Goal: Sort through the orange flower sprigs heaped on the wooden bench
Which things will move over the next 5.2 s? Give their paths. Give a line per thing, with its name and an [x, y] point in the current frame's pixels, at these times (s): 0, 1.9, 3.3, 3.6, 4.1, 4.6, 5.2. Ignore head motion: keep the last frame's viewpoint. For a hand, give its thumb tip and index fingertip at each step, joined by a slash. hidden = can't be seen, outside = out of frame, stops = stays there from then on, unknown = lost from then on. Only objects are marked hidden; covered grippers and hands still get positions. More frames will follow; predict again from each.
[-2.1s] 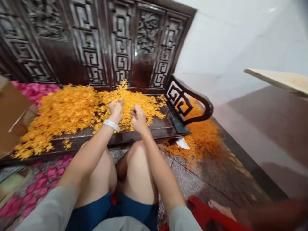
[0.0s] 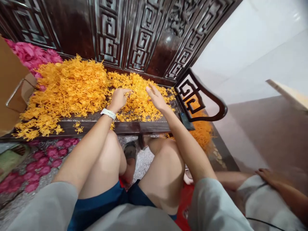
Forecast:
orange flower sprig with branching stem: [129, 94] [134, 108] [131, 113] [121, 101] [128, 109] [127, 103] [111, 93]
right hand: [145, 88]/[144, 86] [134, 113]/[136, 108] [128, 118]/[134, 117] [148, 101]/[144, 95] [148, 100]/[146, 100] [156, 93]/[147, 91] [148, 100]/[142, 95]

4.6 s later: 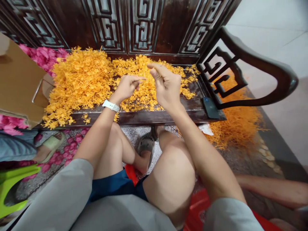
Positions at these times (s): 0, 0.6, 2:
orange flower sprig with branching stem: [127, 90] [113, 81] [124, 60]
left hand: [141, 80]/[141, 87] [121, 67]/[123, 74] [145, 71]/[141, 79]
right hand: [150, 67]/[143, 69] [146, 81]/[142, 77] [149, 74]/[148, 70]

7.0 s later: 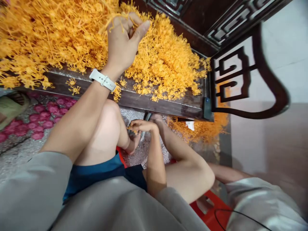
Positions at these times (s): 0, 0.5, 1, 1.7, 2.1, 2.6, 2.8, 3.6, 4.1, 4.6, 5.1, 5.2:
orange flower sprig with branching stem: [117, 22] [127, 33] [179, 8] [130, 3] [134, 10] [153, 23] [151, 21] outside [170, 3] [172, 21] outside outside
small orange flower piece: [131, 128] [165, 84] hidden hidden hidden hidden hidden hidden hidden hidden hidden hidden
left hand: [148, 20]/[140, 33] outside/[139, 24] outside/[199, 12] outside outside outside/[160, 16] [184, 8]/[169, 20] outside outside [182, 58]/[183, 35] outside/[179, 6] [188, 1]/[180, 8]
right hand: [135, 125]/[140, 126] [163, 87]/[166, 74] [189, 39]/[206, 8] [157, 66]/[159, 90] [165, 67]/[182, 44] [169, 66]/[169, 67] [169, 59]/[166, 67] [162, 52]/[195, 23] [188, 36]/[181, 46] [196, 34]/[194, 38] [204, 36]/[179, 53] [202, 36]/[176, 55]

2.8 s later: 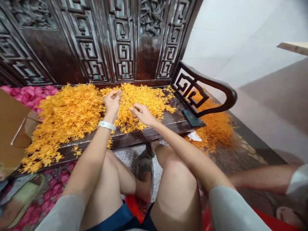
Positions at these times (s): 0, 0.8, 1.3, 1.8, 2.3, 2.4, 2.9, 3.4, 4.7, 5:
orange flower sprig with branching stem: [110, 98] [86, 84] [114, 90] [119, 95] [119, 75] [120, 74] [121, 81] [92, 79] [105, 99] [106, 99]
left hand: [123, 87]/[120, 93] [74, 76]/[83, 75] [110, 82]/[115, 80] [134, 105]/[129, 95] [121, 86]/[120, 88] [121, 86]/[121, 88] [119, 89]/[116, 90] [103, 87]/[104, 91] [111, 88]/[108, 91] [110, 88]/[110, 90]
right hand: [127, 108]/[130, 111] [121, 108]/[134, 87] [129, 97]/[132, 99] [134, 93]/[137, 93] [134, 96]/[132, 103] [133, 96]/[131, 105] [125, 108]/[129, 111] [114, 105]/[112, 100] [138, 99]/[143, 104] [141, 101]/[143, 104]

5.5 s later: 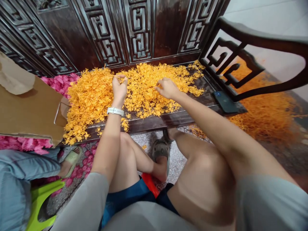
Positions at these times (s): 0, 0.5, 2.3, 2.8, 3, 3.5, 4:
orange flower sprig with branching stem: [123, 84] [125, 85] [141, 82] [124, 81] [123, 71] [136, 71] [112, 85]
right hand: [156, 87]/[157, 87] [157, 75]/[156, 79] [146, 86]/[145, 84] [155, 77]/[158, 67] [153, 81]/[155, 71] [151, 85]/[147, 87] [160, 57]/[164, 36]

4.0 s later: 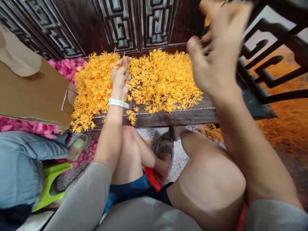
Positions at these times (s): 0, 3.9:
left hand: [129, 50]/[136, 59] [132, 103]/[129, 97]
right hand: [192, 38]/[201, 8] [153, 141]/[152, 144]

